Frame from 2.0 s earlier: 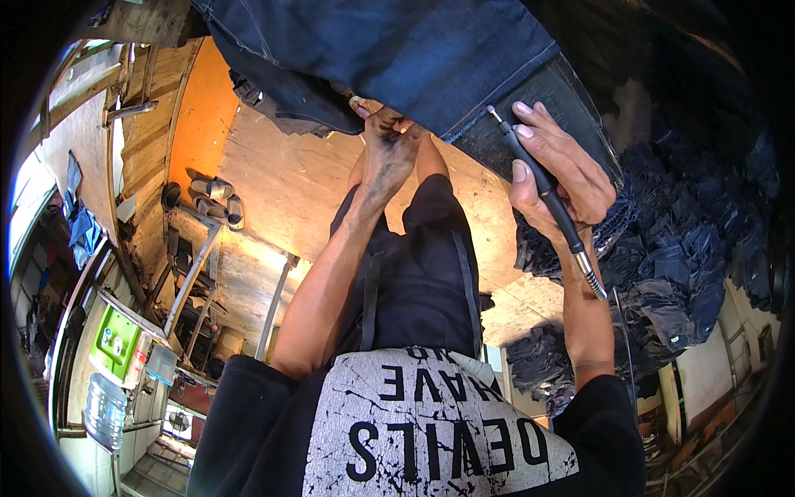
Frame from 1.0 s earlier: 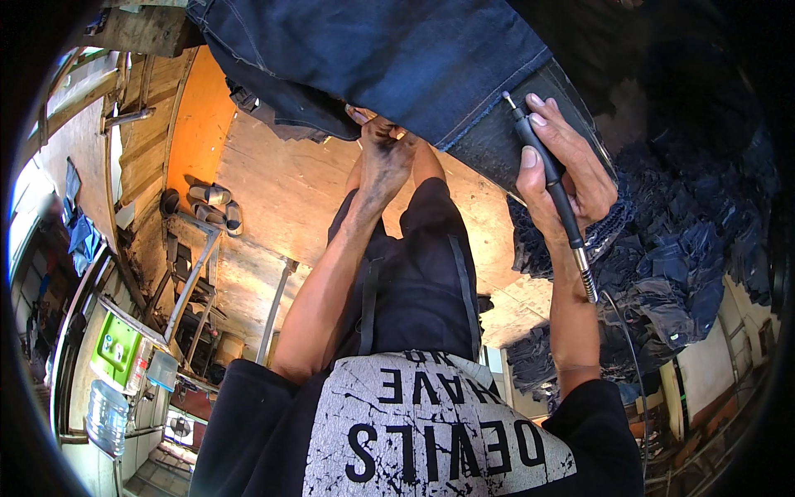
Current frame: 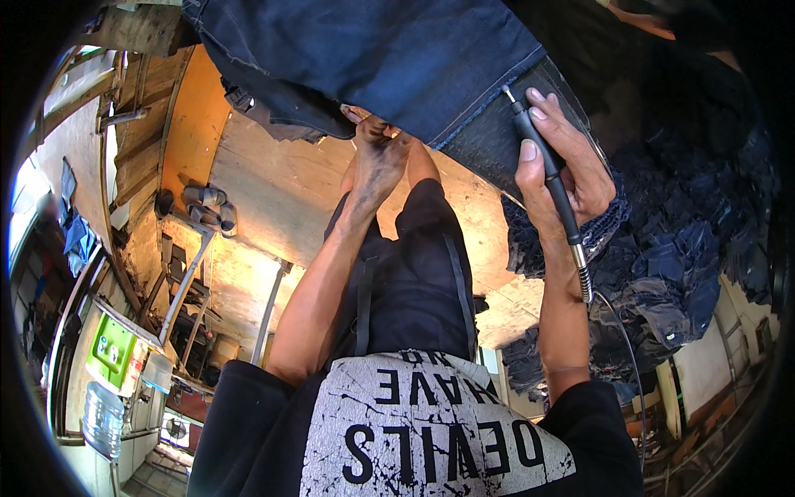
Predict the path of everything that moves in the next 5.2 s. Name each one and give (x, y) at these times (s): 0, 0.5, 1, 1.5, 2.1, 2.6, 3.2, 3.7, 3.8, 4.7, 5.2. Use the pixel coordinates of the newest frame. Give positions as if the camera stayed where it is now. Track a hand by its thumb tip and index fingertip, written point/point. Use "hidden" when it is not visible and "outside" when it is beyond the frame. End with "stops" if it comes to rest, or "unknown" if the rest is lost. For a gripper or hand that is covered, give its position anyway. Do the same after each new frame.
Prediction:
black corded rotary grinder pen: (551, 178) (589, 126) (601, 143) (627, 202) (523, 163) (539, 173) (440, 135) (430, 136) (433, 134) (433, 116) (433, 107)
dark blue denim shorts: (363, 55) (328, 11) (408, 37) (508, 113) (469, 39) (391, 37) (391, 22) (394, 25) (393, 26) (388, 20) (385, 15)
left hand: (406, 127)/(399, 136) (241, 135)/(221, 107) (272, 14)/outside (345, 71)/(318, 54) outside (389, 75)/(327, 19) (359, 83)/(288, 31) (352, 87)/(284, 36) (353, 88)/(284, 37) (363, 87)/(276, 46) (365, 90)/(275, 50)
right hand: (529, 144)/(535, 111) (554, 75)/(570, 55) (569, 84)/(591, 70) (604, 168)/(615, 160) (496, 134)/(510, 109) (475, 114)/(493, 84) (400, 108)/(385, 72) (386, 108)/(377, 73) (390, 107)/(378, 73) (398, 96)/(385, 56) (399, 89)/(395, 51)

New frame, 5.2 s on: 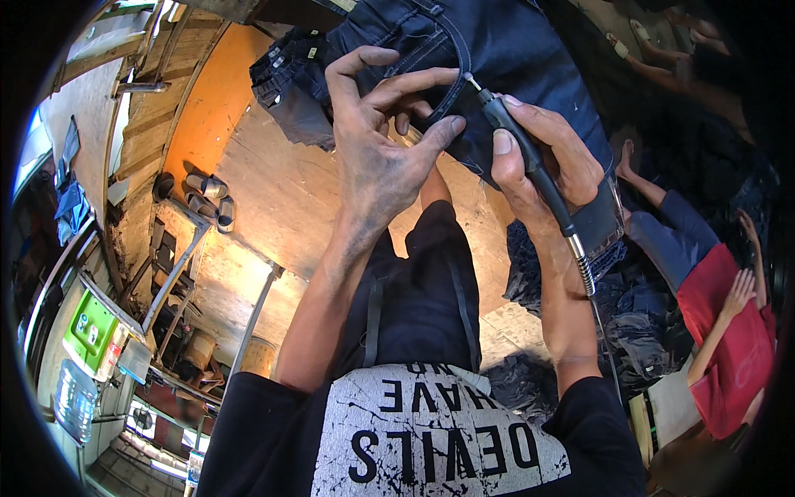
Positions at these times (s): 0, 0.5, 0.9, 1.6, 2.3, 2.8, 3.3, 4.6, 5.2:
black corded rotary grinder pen: (529, 159) (531, 152) (529, 142) (529, 156) (514, 169) (546, 180) (562, 209) (546, 218) (555, 210)
dark blue denim shorts: (499, 65) (497, 59) (495, 52) (495, 64) (427, 4) (429, 8) (421, 28) (441, 73) (443, 70)
left hand: (464, 125)/(392, 61) (468, 130)/(401, 61) (470, 127)/(407, 58) (465, 124)/(397, 55) (385, 21)/outside (476, 123)/(441, 118) (468, 147)/(425, 164) (471, 152)/(459, 153) (472, 154)/(459, 147)
right hand: (501, 135)/(509, 104) (498, 126)/(513, 96) (493, 121)/(511, 89) (500, 130)/(508, 104) (489, 118)/(504, 102) (525, 139)/(526, 116) (541, 179)/(550, 155) (525, 186)/(528, 164) (534, 181)/(540, 154)

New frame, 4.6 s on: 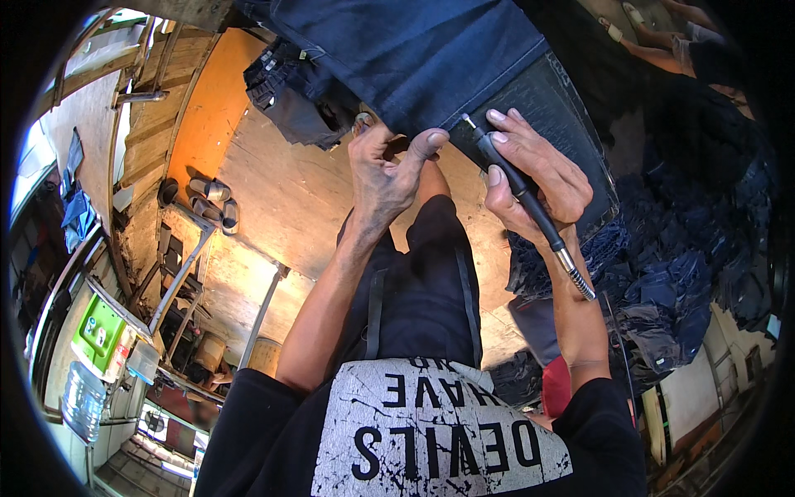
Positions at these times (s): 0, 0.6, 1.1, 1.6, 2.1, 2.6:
black corded rotary grinder pen: (522, 193) (531, 183) (575, 163) (537, 183) stops
dark blue denim shorts: (404, 56) (406, 53) (405, 49) (417, 53) stops
left hand: (441, 131)/(431, 134) (441, 133)/(432, 129) (433, 133)/(421, 132) (428, 121)/(431, 126) (429, 120)/(435, 120) (431, 119)/(436, 111)
right hand: (497, 161)/(497, 136) (507, 155)/(509, 124) (550, 139)/(555, 109) (511, 157)/(507, 130) (504, 161)/(500, 136) (512, 158)/(509, 131)

